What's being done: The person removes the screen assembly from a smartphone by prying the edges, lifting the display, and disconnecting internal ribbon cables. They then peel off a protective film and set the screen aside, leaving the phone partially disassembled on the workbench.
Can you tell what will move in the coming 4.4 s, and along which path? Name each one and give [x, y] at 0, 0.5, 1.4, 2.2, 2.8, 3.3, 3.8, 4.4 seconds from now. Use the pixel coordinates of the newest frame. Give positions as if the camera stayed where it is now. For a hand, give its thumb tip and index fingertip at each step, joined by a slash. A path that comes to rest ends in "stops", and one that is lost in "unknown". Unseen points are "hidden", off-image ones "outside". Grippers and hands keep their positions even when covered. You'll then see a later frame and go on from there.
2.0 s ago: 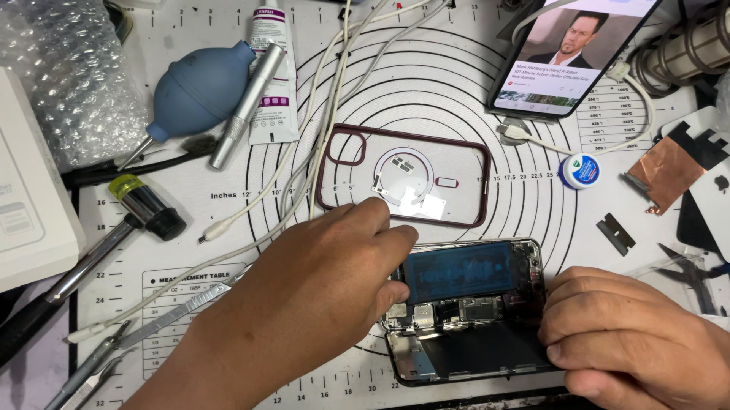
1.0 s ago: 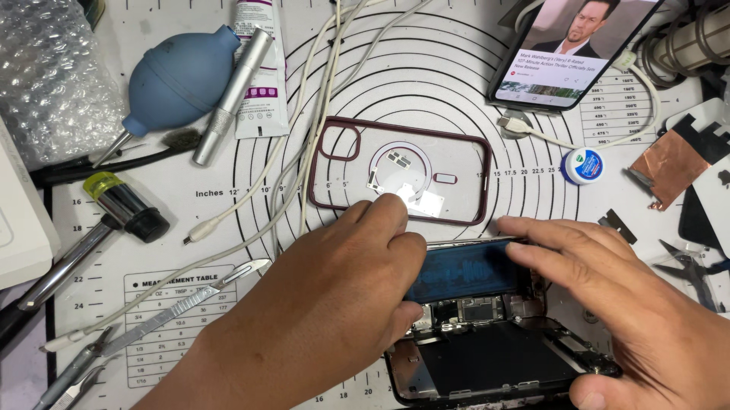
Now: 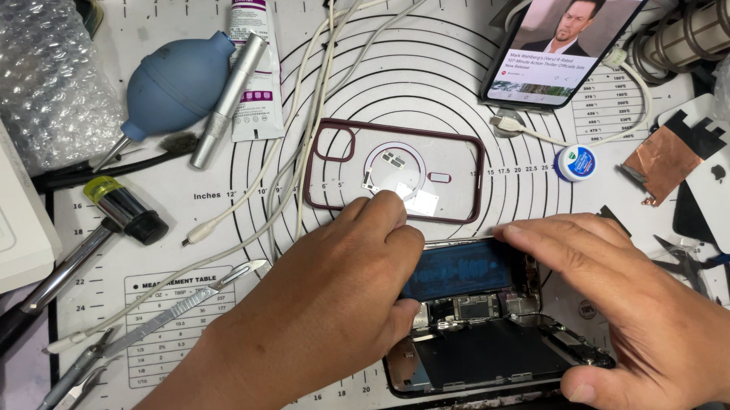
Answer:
blue-black phone battery: [462, 269] [463, 272] [468, 276] [461, 281] stops
left hand: [411, 315]/[401, 279] [418, 318]/[413, 271] [439, 295]/[429, 280] [391, 263]/[407, 267] [390, 256]/[419, 267] [382, 259]/[415, 273] [393, 257]/[417, 274] [403, 256]/[415, 275]
right hand: [568, 375]/[521, 229] [565, 377]/[513, 244] [571, 384]/[510, 258] [566, 387]/[513, 268] [568, 387]/[516, 266] [569, 388]/[517, 269] [567, 391]/[518, 270] [571, 391]/[510, 256]

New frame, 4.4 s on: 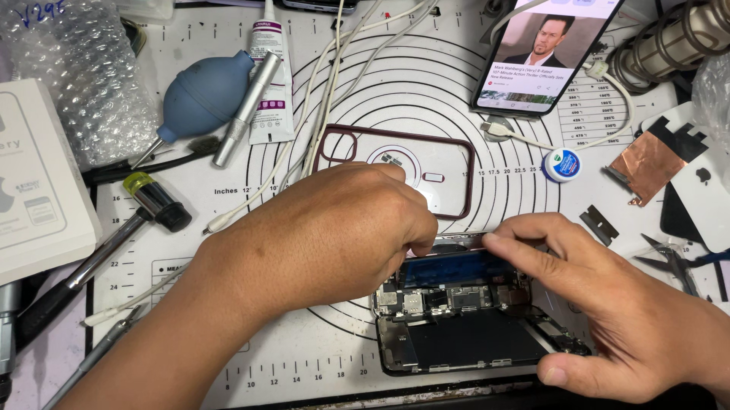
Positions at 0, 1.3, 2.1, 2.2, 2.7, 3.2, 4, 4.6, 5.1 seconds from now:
opened smartphone with attached screen: [459, 305] [460, 309] [458, 291] [457, 286] [451, 278] [448, 280] [450, 290] stops
left hand: [396, 243]/[407, 261] [418, 271]/[439, 263] [384, 268]/[410, 273] [391, 267]/[411, 269] [358, 279]/[356, 259] [359, 299]/[349, 296] [320, 316]/[325, 306] [325, 325]/[351, 290] [266, 290]/[293, 233]
right hand: [547, 367]/[495, 246] [549, 375]/[488, 259] [544, 322]/[488, 246] [540, 308]/[486, 257] [540, 301]/[503, 292] [545, 305]/[505, 300] [547, 313]/[503, 306] [545, 316]/[500, 307] [539, 317]/[498, 313]

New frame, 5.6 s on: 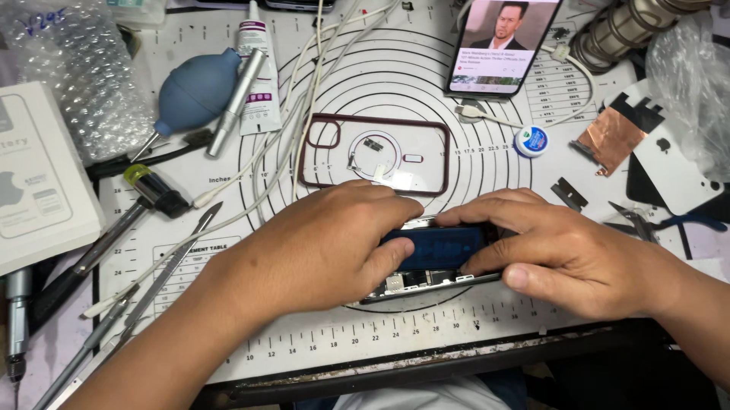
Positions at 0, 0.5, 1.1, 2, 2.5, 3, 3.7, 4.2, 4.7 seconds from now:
opened smartphone with attached screen: [428, 259] [442, 265] [431, 267] [426, 269] [428, 278] [430, 280] [429, 283] stops
blue-black phone battery: [433, 248] [437, 246] [433, 246] [429, 252] [430, 254] [434, 265] [435, 270] [433, 275] [429, 277]
left hand: [406, 254]/[416, 219] [413, 258]/[421, 236] [405, 259]/[420, 237] [387, 261]/[414, 240] [381, 279]/[405, 253] [378, 290]/[398, 273] [381, 282]/[404, 275] [383, 282]/[401, 280] [371, 286]/[398, 279]
right hand: [508, 273]/[472, 273] [502, 323]/[484, 248] [469, 301]/[473, 240] [502, 308]/[490, 277] [505, 293]/[487, 276] [506, 296]/[480, 268] [503, 312]/[472, 273] [501, 312]/[469, 278] [505, 312]/[468, 277]

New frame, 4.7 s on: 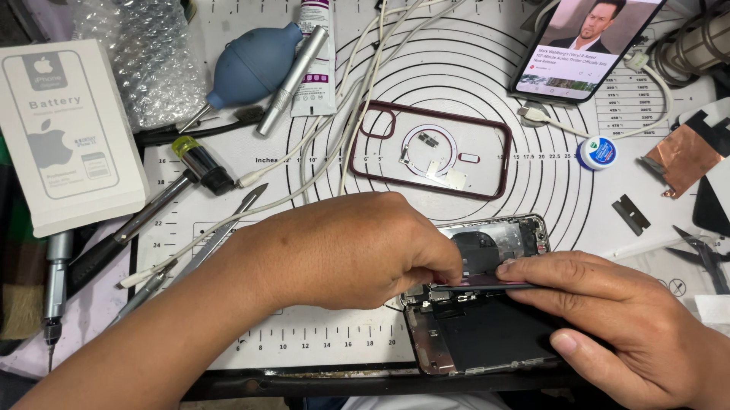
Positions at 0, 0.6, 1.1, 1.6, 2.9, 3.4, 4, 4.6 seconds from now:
opened smartphone with attached screen: [481, 296] [482, 296] [479, 297] [481, 296] [501, 290] [509, 287] [491, 285] [491, 287]
blue-black phone battery: [485, 286] [484, 287] [479, 286] [481, 277] [509, 271] [519, 271] [507, 274] [502, 280]
pink protective film: [479, 279] [482, 279] [467, 269] [470, 257] [460, 230] [460, 230] [460, 230] [471, 254]
left hand: [427, 289]/[454, 285] [423, 275]/[441, 290] [435, 249]/[442, 258] [466, 229]/[451, 234] [479, 287]/[502, 252] [541, 373]/[497, 289] [473, 374]/[467, 311] [475, 379]/[480, 292]
right hand: [563, 332]/[521, 289] [561, 333]/[525, 293] [557, 333]/[520, 290] [556, 337]/[519, 291] [561, 333]/[545, 289] [559, 316]/[566, 257] [571, 282]/[535, 257] [548, 281]/[520, 280]

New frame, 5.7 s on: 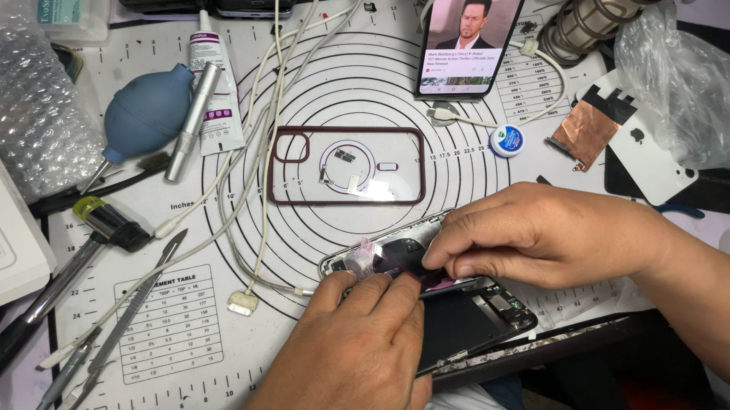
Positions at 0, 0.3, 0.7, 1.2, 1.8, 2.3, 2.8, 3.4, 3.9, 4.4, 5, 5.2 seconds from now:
blue-black phone battery: [427, 285] [426, 285] [426, 287] [431, 292] [428, 288] [430, 286] [425, 273] [420, 257] [406, 258] stops
pink protective film: [397, 261] [396, 261] [396, 260] [404, 253] [446, 190] [509, 179] stops
left hand: [420, 392]/[411, 302] [419, 393]/[410, 303] [418, 394]/[411, 306] [418, 388]/[412, 315] [416, 391]/[410, 309] [413, 396]/[406, 307] [405, 389]/[410, 311] [374, 285]/[399, 288] [351, 286]/[387, 288] [360, 275]/[382, 270] [366, 272]/[388, 277] [368, 274]/[391, 276]
right hand: [461, 277]/[430, 268] [456, 273]/[433, 267] [454, 271]/[434, 265] [447, 248]/[426, 245] [522, 141]/[503, 138] [554, 318]/[542, 286] [518, 332]/[522, 312] [521, 332]/[528, 320] [541, 326]/[549, 316] [547, 330]/[559, 316] [514, 334]/[515, 321] [511, 322]/[498, 311]

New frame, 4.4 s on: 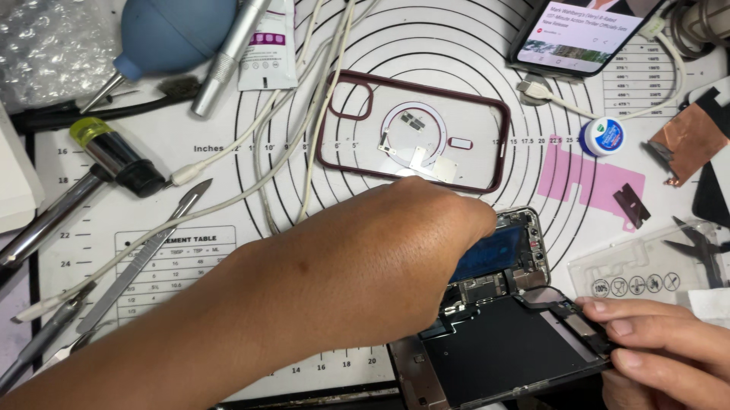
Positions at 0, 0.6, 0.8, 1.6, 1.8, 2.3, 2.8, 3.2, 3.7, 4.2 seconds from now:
left hand: [426, 272]/[454, 270] [432, 269]/[455, 278] [437, 272]/[462, 279] [425, 260]/[431, 263] [429, 270]/[433, 270] [461, 278]/[430, 279] [440, 274]/[429, 283] [457, 276]/[432, 281] [461, 273]/[435, 280] [458, 275]/[441, 277]
right hand: [605, 357]/[630, 348] [579, 361]/[596, 352] [571, 344]/[574, 336] [524, 332]/[558, 303] [521, 334]/[558, 302] [522, 339]/[553, 313] [524, 335]/[559, 305] [526, 333]/[561, 306] [524, 335]/[556, 309] [518, 332]/[557, 312]

